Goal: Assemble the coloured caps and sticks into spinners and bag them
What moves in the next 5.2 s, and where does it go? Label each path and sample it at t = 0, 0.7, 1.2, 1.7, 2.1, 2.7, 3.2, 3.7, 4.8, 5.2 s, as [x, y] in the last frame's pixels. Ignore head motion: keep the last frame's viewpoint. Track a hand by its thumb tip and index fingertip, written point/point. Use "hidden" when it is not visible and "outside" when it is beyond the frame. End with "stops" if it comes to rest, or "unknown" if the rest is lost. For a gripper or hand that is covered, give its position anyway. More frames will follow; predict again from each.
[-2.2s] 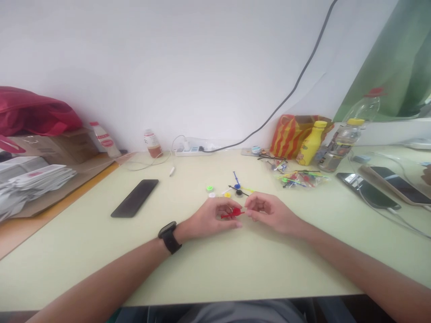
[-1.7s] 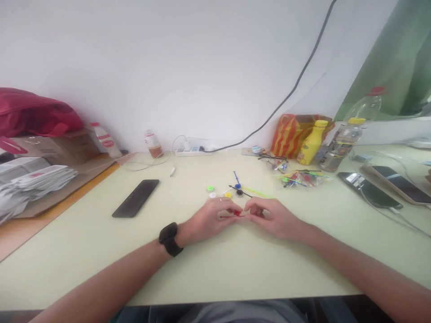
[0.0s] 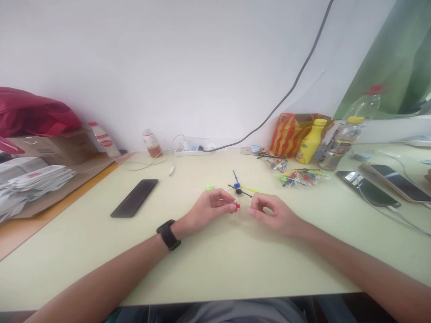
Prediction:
red cap: [237, 206] [237, 206] [234, 200] [234, 200] [231, 193] [232, 195] [231, 198] [229, 205] [242, 196] [242, 196]
red stick: [240, 212] [239, 206] [236, 202] [237, 206] [236, 198] [234, 198] [233, 200] [229, 205] [242, 196] [242, 196]
yellow stick: [250, 190] [250, 190] [250, 190] [250, 190] [250, 190] [250, 190] [252, 192] [254, 196] [251, 198] [243, 204]
left hand: [237, 208]/[234, 204] [237, 208]/[234, 204] [235, 203]/[230, 200] [233, 201]/[233, 197] [220, 183]/[231, 190] [213, 178]/[232, 191] [219, 182]/[235, 194] [237, 211]/[237, 202] [224, 196]/[231, 192] [228, 199]/[228, 202]
right hand: [249, 210]/[261, 217] [246, 213]/[246, 211] [251, 197]/[251, 186] [253, 194]/[253, 196] [259, 190]/[258, 190] [256, 199]/[250, 193] [256, 200]/[252, 198] [256, 201]/[252, 200] [255, 201]/[256, 205] [245, 207]/[248, 212]

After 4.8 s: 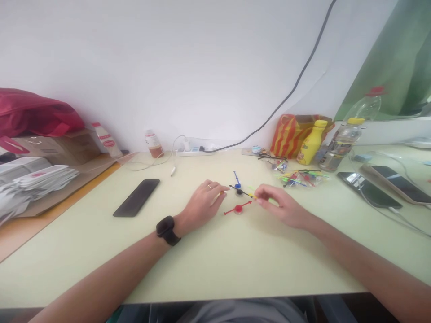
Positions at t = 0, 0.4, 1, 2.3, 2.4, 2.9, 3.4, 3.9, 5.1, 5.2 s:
yellow cap: hidden [221, 199] [234, 208] [242, 210] [242, 209] [240, 203] [240, 204] [243, 208] [239, 203] [238, 202]
yellow stick: [253, 196] [246, 203] [238, 207] [240, 213] [241, 212] [245, 207] [244, 208] [247, 210] [240, 208] [241, 202]
left hand: [225, 196]/[232, 192] [229, 199]/[229, 202] [242, 222]/[247, 207] [242, 215]/[251, 208] [241, 212]/[247, 203] [239, 208]/[237, 203] [239, 208]/[238, 201] [241, 213]/[242, 206] [238, 203]/[241, 199] [237, 202]/[240, 199]
right hand: [256, 202]/[257, 205] [246, 207]/[249, 212] [250, 207]/[241, 201] [250, 202]/[247, 200] [253, 198]/[251, 193] [252, 210]/[247, 197] [251, 207]/[259, 214] [246, 213]/[252, 215] [250, 210]/[250, 201] [250, 213]/[248, 201]

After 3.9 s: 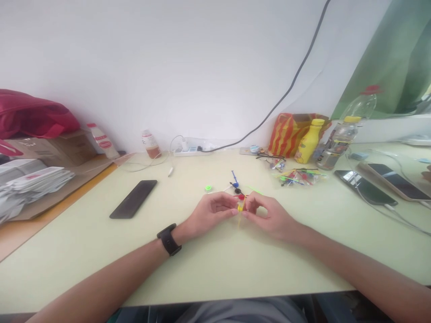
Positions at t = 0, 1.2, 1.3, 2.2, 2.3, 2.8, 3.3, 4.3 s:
yellow cap: [240, 208] [236, 203] [235, 202] [235, 200] [234, 200] [229, 195] [230, 197] [204, 171]
yellow stick: [241, 211] [236, 209] [237, 203] [235, 198] [235, 198] [232, 196] [232, 196] [205, 177]
left hand: [238, 213]/[239, 206] [235, 203]/[238, 198] [234, 202]/[238, 198] [234, 203]/[235, 199] [234, 203]/[235, 198] [228, 197]/[231, 190] [227, 198]/[231, 191] [186, 165]/[201, 170]
right hand: [243, 213]/[249, 214] [247, 210]/[247, 201] [247, 213]/[245, 201] [251, 199]/[250, 200] [250, 199]/[249, 198] [264, 189]/[262, 189] [264, 194]/[264, 196] [264, 191]/[263, 192]

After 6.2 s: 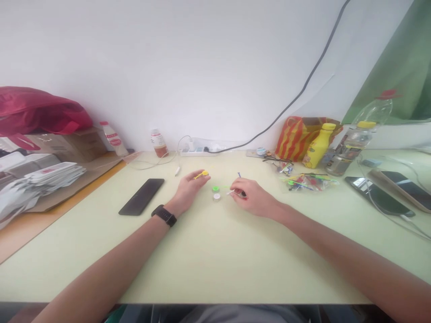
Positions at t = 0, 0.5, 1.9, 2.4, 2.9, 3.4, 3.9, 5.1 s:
yellow cap: [205, 173] [209, 176] [244, 191] stops
yellow stick: [201, 175] [204, 174] [246, 191] stops
green cap: [215, 189] [221, 195] [238, 207] [241, 197] [235, 197] [245, 198] [266, 214] [248, 221]
green stick: hidden [230, 192] [248, 205] [251, 196] [248, 205] [255, 216] [252, 208] [242, 211]
white cap: [216, 196] [216, 196] [215, 199] [213, 198] [210, 197] stops
white stick: [230, 192] hidden [228, 193] [230, 201] hidden hidden hidden [218, 192]
left hand: [209, 177]/[206, 171] [212, 178]/[210, 176] [226, 202]/[229, 188] [221, 201]/[226, 198] [231, 207]/[238, 194] [235, 211]/[249, 195] [238, 215]/[242, 213] [242, 214]/[246, 213]
right hand: [233, 194]/[231, 197] [239, 199]/[242, 207] [261, 205]/[266, 215] [264, 198]/[265, 205] [263, 206]/[266, 214] [266, 206]/[272, 215] [264, 203]/[267, 211] [256, 212]/[252, 206]

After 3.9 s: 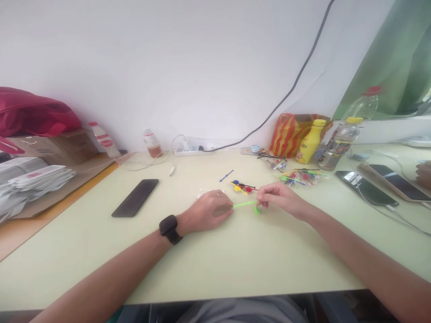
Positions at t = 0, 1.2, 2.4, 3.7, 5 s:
green cap: [259, 210] [242, 217] [242, 216] [239, 214] [236, 199]
green stick: [245, 205] [236, 207] [243, 213] [241, 211] [237, 199]
left hand: [231, 212]/[236, 210] [235, 211]/[239, 210] [241, 228]/[243, 220] [234, 208]/[239, 201] [236, 204]/[235, 197]
right hand: [256, 199]/[260, 207] [248, 208]/[245, 202] [249, 209]/[246, 208] [244, 216]/[241, 213] [249, 207]/[246, 180]

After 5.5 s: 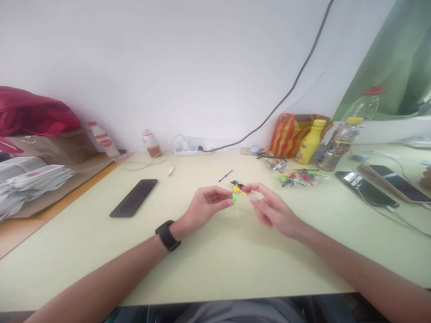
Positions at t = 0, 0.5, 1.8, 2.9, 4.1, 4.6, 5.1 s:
green cap: [234, 197] [239, 204] [236, 204] [236, 203] [236, 206] [238, 208] [239, 209]
green stick: [235, 198] [239, 203] [237, 203] [234, 207] [239, 204] [239, 215] [240, 210]
left hand: [234, 204]/[232, 197] [237, 205]/[240, 201] [235, 203]/[237, 199] [235, 202]/[237, 200] [235, 205]/[239, 202] [238, 209]/[239, 206] [237, 210]/[238, 207]
right hand: [251, 201]/[248, 188] [243, 211]/[242, 203] [243, 217]/[255, 223] [247, 208]/[245, 198] [248, 206]/[257, 216] [246, 210]/[256, 218] [246, 211]/[257, 218]

